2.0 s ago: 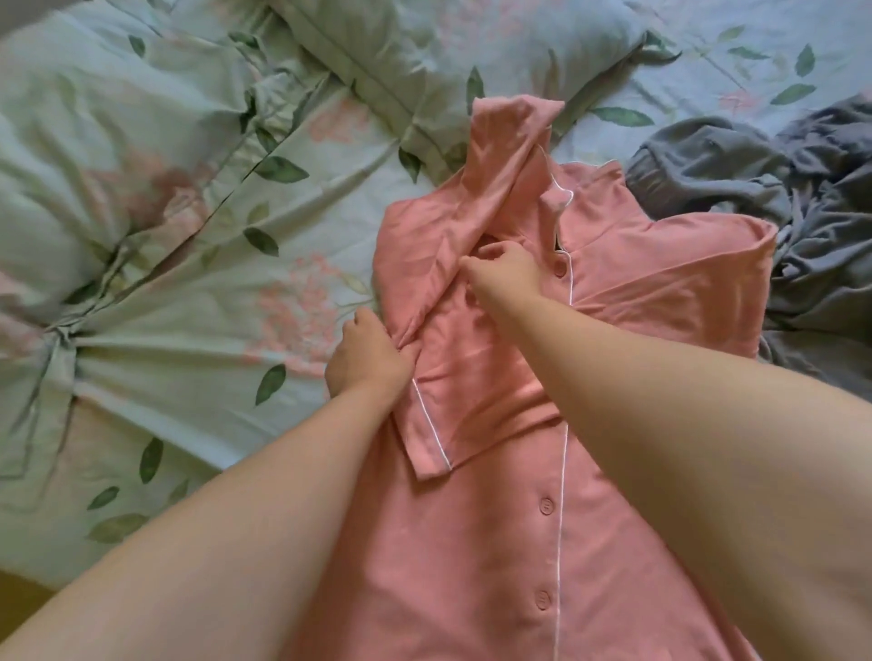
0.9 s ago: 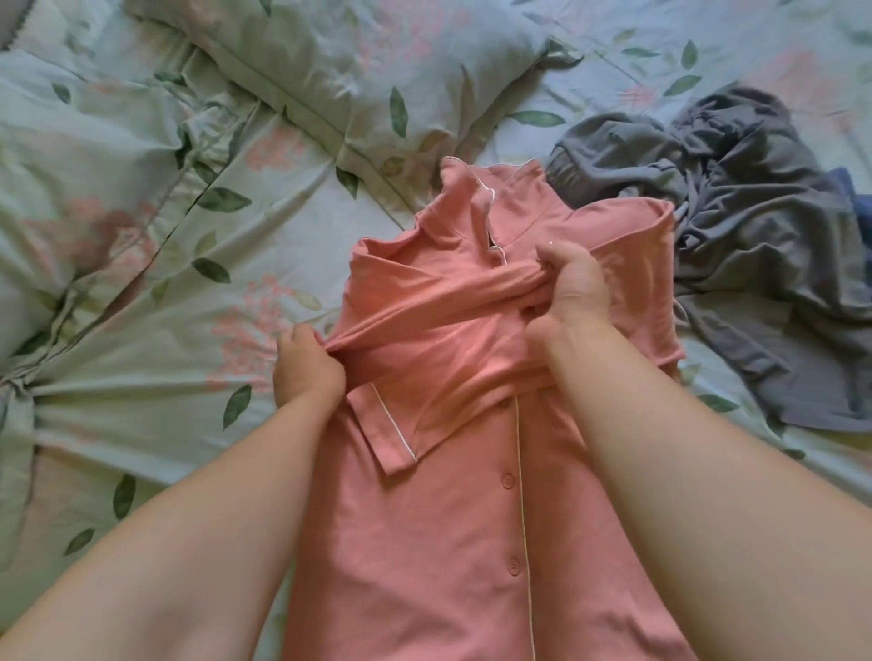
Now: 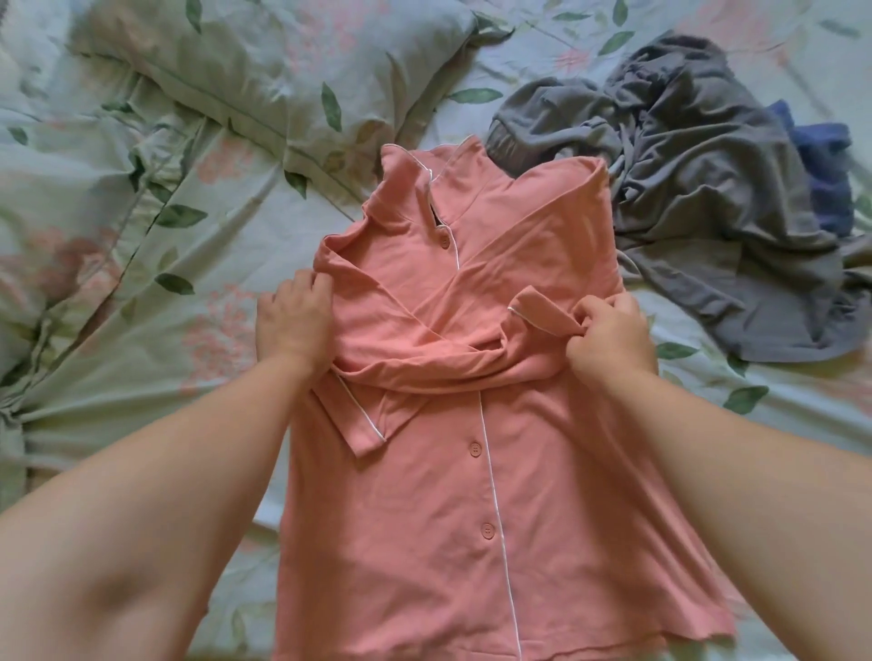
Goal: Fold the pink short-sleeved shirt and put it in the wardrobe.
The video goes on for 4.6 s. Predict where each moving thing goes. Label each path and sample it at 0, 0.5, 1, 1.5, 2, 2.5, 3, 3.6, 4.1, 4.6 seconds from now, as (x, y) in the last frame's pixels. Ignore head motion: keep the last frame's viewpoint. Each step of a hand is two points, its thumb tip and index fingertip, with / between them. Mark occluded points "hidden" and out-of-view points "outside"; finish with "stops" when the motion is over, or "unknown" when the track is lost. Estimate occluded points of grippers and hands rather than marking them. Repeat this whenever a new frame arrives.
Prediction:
left hand: (311, 309)/(319, 286) (324, 266)/(334, 257) (290, 264)/(293, 257) (358, 277)/(368, 265) (389, 259)/(390, 259) (418, 287)/(405, 278) (451, 377)/(444, 370) (333, 391)/(313, 400) (292, 370)/(295, 381) (300, 269)/(290, 234)
right hand: (582, 339)/(568, 325) (591, 352)/(582, 370) (597, 343)/(584, 331) (587, 336)/(577, 339) (595, 396)/(584, 380) (604, 289)/(606, 272) (594, 281)/(588, 266) (608, 313)/(621, 301) (607, 332)/(636, 317) (567, 212)/(586, 148)

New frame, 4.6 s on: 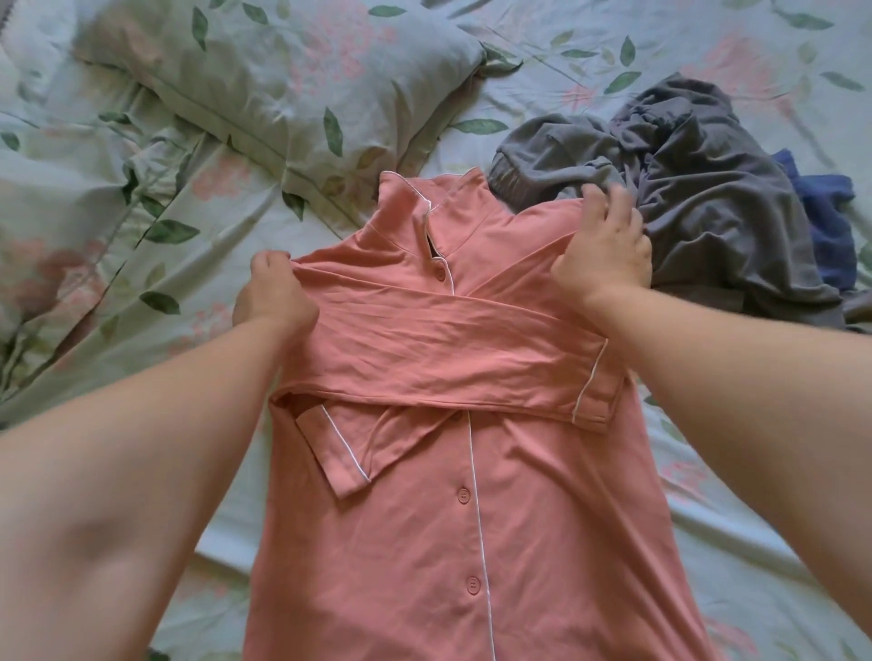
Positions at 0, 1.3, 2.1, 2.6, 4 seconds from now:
pink button-up shirt: (466, 429) (463, 478) (467, 555) (470, 566) (468, 538)
left hand: (291, 296)/(283, 259) (285, 365)/(274, 368) (355, 621)/(340, 582) outside (317, 426)/(320, 426)
right hand: (569, 253)/(591, 189) (626, 330)/(609, 282) (560, 606)/(552, 537) outside (597, 404)/(587, 397)

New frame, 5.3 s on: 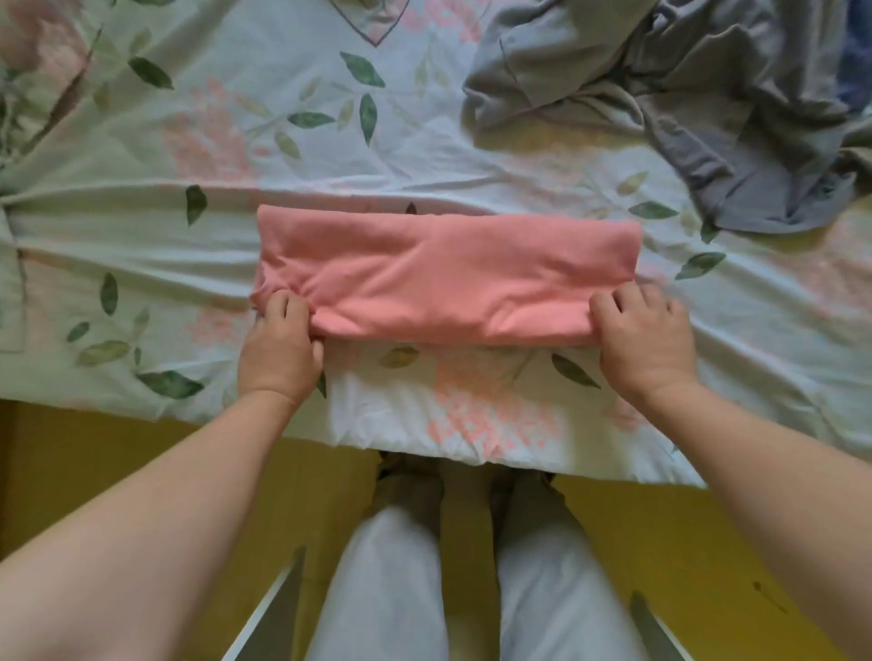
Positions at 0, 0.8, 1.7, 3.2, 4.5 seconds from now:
pink button-up shirt: (450, 278) (450, 281) (451, 280) (451, 283) (478, 326)
left hand: (309, 350)/(300, 323) (453, 256)/(438, 214) (291, 239)/(270, 210) (254, 213)/(239, 236) (532, 278)/(515, 213)
right hand: (620, 330)/(615, 317) (466, 257)/(479, 217) (605, 255)/(641, 221) (648, 231)/(634, 267) (514, 341)/(582, 317)

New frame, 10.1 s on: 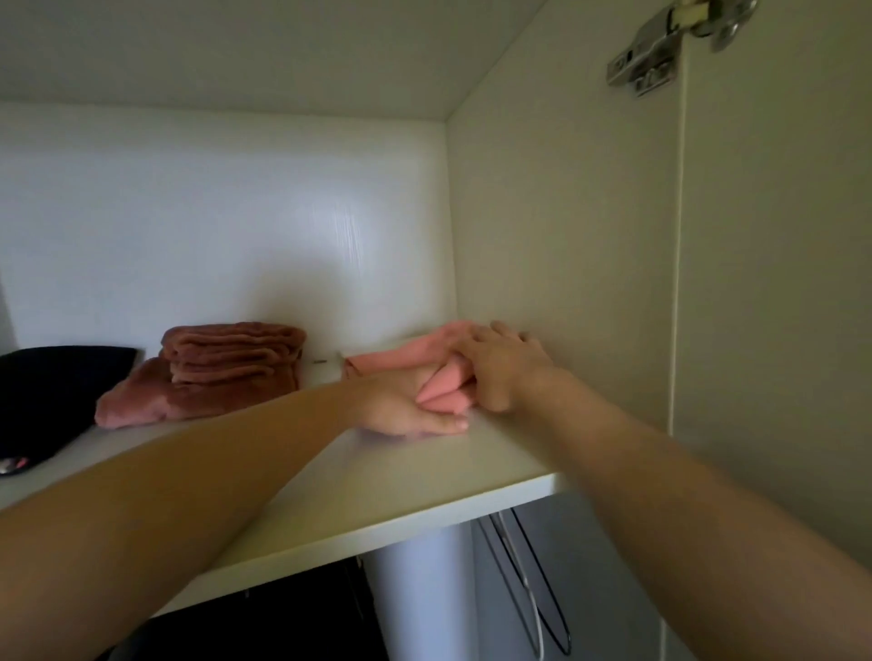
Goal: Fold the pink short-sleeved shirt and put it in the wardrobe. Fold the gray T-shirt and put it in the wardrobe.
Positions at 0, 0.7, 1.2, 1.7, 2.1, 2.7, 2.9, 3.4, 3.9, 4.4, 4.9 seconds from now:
pink button-up shirt: (425, 361) (438, 382) hidden hidden hidden hidden hidden hidden hidden hidden hidden
left hand: (471, 420)/(475, 375) (517, 454)/(528, 443) unknown
right hand: (467, 389)/(455, 342) (588, 415)/(584, 443) unknown

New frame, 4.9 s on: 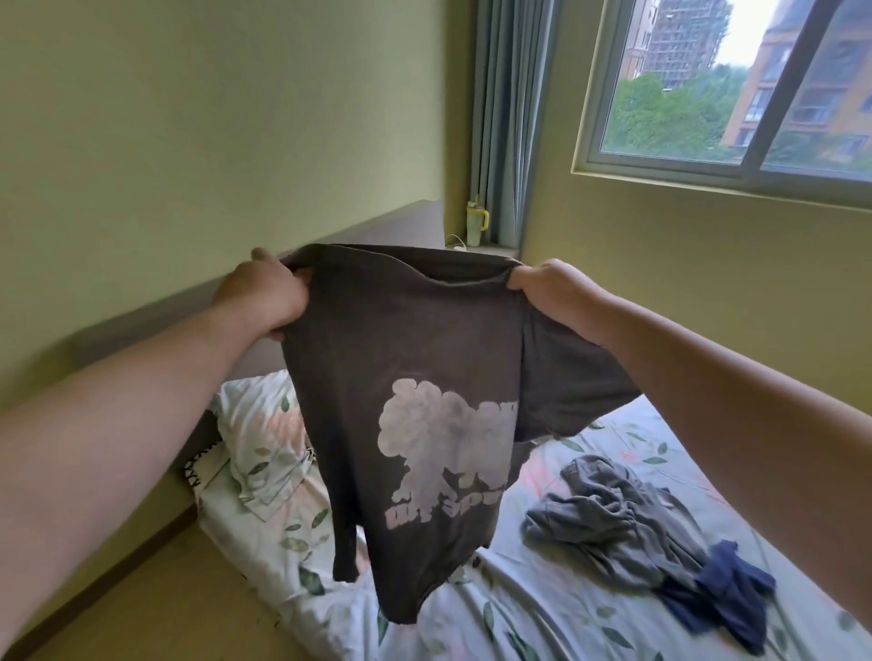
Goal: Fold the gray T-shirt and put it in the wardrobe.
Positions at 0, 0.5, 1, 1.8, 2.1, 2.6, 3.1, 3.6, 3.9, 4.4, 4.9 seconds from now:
gray printed T-shirt: (429, 409) (450, 474) (429, 445) (399, 551) (374, 556) (366, 384) (383, 496) (407, 551) (412, 564) (410, 540) (401, 524)
left hand: (303, 272)/(274, 280) (447, 362)/(428, 312) (348, 316)/(387, 310) (262, 412)/(283, 409) (233, 407)/(259, 408) (218, 318)/(227, 309) (301, 601)/(305, 592) outside outside outside (295, 499)/(275, 508)
right hand: (507, 277)/(519, 301) (432, 306)/(432, 301) (450, 363)/(473, 380) (523, 553)/(485, 563) (502, 453)/(490, 455) (478, 304)/(467, 289) (493, 532)/(480, 526) outside outside (548, 650)/(550, 646) (369, 543)/(366, 535)

